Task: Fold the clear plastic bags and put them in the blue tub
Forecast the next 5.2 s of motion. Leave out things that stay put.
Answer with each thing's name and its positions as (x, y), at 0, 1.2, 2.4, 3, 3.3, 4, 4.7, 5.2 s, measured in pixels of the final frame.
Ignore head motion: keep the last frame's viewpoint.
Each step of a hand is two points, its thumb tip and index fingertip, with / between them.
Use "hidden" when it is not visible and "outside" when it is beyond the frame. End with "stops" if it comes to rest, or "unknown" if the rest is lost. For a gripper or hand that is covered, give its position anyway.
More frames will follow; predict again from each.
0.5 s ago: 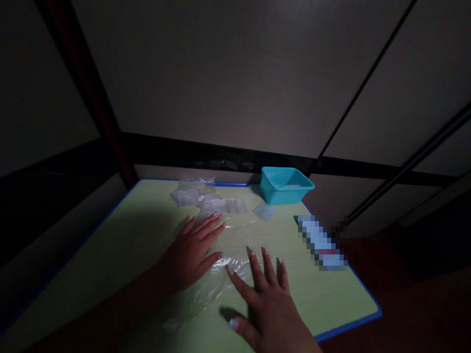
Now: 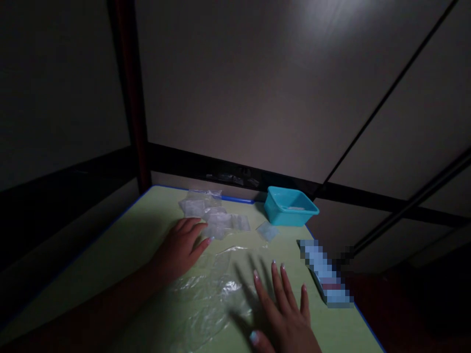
large clear plastic bag: (217, 292) (223, 292) (233, 267) (231, 272) (233, 274) (232, 268) (240, 286) (238, 285)
left hand: (208, 239)/(209, 228) (218, 271)/(224, 256) (225, 322)/(243, 304) (225, 319)/(245, 294) (221, 301)/(239, 282) (216, 303)/(231, 256) (216, 334)/(241, 293) (220, 319)/(237, 287)
right hand: (246, 334)/(253, 280) (244, 323)/(248, 276) (277, 331)/(272, 290) (272, 329)/(262, 294) (248, 319)/(240, 271) (254, 275)/(249, 244) (260, 265)/(266, 261) (263, 261)/(262, 262)

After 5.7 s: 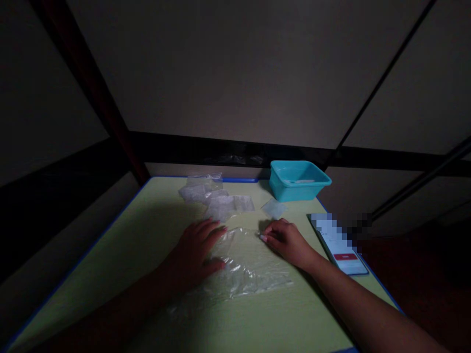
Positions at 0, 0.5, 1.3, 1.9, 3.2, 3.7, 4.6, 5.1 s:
large clear plastic bag: (234, 269) (232, 267) (231, 263) (228, 270) (240, 272) (240, 272) (245, 272) (239, 273)
left hand: (224, 263)/(226, 230) (216, 251)/(216, 225) (213, 240)/(205, 240) (208, 252)/(209, 242) (225, 285)/(243, 281) (227, 289)/(245, 288) (229, 293)/(245, 290) (231, 298)/(245, 292)
right hand: (264, 237)/(265, 239) (269, 234)/(266, 235) (272, 232)/(271, 234) (271, 249)/(271, 254) (273, 276)/(276, 283) (275, 280)/(276, 286) (282, 287)/(284, 284) (250, 292)/(243, 243)

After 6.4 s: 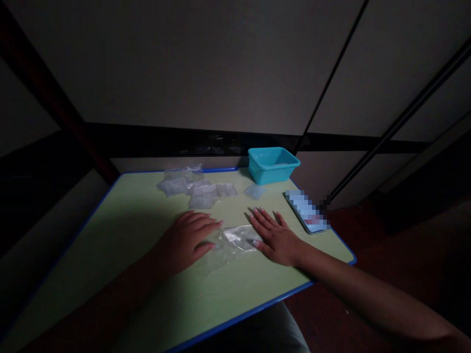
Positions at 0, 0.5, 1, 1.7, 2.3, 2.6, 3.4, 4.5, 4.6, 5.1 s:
left hand: (213, 244)/(223, 226) (209, 232)/(210, 232) (203, 237)/(200, 243) (214, 249)/(219, 227) (208, 253)/(223, 235) (217, 255)/(228, 231) (214, 262)/(225, 230) (221, 270)/(215, 237) (214, 273)/(212, 240) (216, 279)/(223, 242)
right hand: (253, 244)/(249, 216) (248, 241)/(243, 213) (239, 249)/(228, 225) (239, 251)/(227, 230) (243, 245)/(235, 217) (250, 236)/(241, 212) (245, 243)/(235, 220) (230, 257)/(230, 219) (231, 257)/(229, 220) (244, 245)/(237, 218)

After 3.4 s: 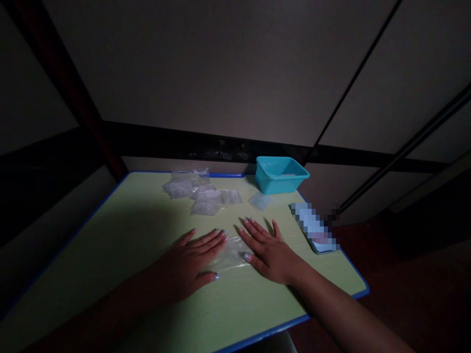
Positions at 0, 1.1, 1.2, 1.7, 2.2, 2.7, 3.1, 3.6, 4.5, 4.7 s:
large clear plastic bag: (230, 254) (224, 257) (223, 255) (233, 254) (222, 261) (220, 259) stops
left hand: (213, 274)/(227, 240) (219, 284)/(216, 247) (211, 287)/(213, 249) (213, 294)/(224, 253) (182, 332)/(203, 304) (163, 311)/(186, 285) (173, 267)/(180, 274) (184, 268)/(182, 272) (174, 273)/(174, 270) (182, 269)/(193, 246)
right hand: (247, 257)/(239, 230) (230, 271)/(233, 228) (231, 271)/(232, 229) (246, 259)/(240, 228) (248, 320)/(226, 287) (244, 315)/(223, 280) (244, 313)/(223, 274) (241, 317)/(220, 278) (227, 326)/(201, 285) (227, 325)/(202, 278)

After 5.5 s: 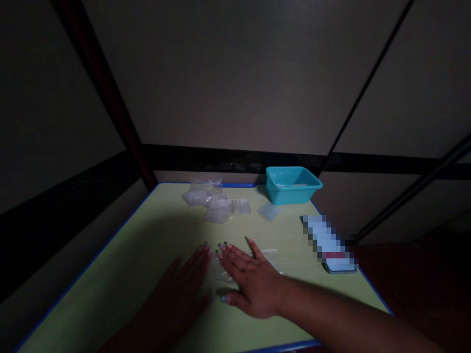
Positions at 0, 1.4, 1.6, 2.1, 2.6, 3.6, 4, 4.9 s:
large clear plastic bag: (228, 265) (237, 265) (245, 264) stops
left hand: (206, 293)/(212, 257) (208, 278)/(211, 247) (226, 279)/(236, 247) (223, 276)/(240, 255) (222, 267)/(229, 267) (227, 282)/(229, 278) stops
right hand: (223, 302)/(218, 257) (260, 275)/(258, 240) unknown

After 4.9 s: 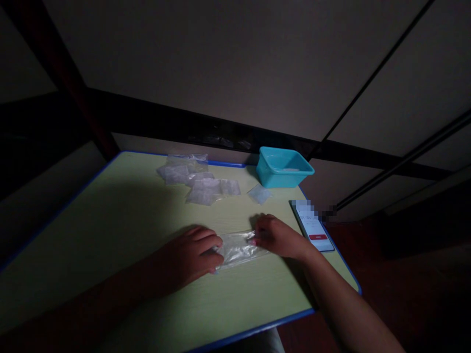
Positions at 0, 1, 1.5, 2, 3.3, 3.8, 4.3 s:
large clear plastic bag: (231, 249) (233, 248) (235, 247) (237, 243) (232, 245) (216, 252) (207, 260)
left hand: (214, 267)/(218, 263) (214, 268)/(219, 263) (216, 271)/(224, 264) (215, 271)/(227, 263) (220, 287)/(234, 261) (220, 285)/(229, 262) (191, 272)/(176, 262)
right hand: (251, 241)/(260, 240) (255, 236)/(257, 247) (258, 227)/(261, 240) (261, 218)/(262, 235) (228, 215)/(236, 233) (189, 234)/(204, 251) (191, 239)/(210, 251)

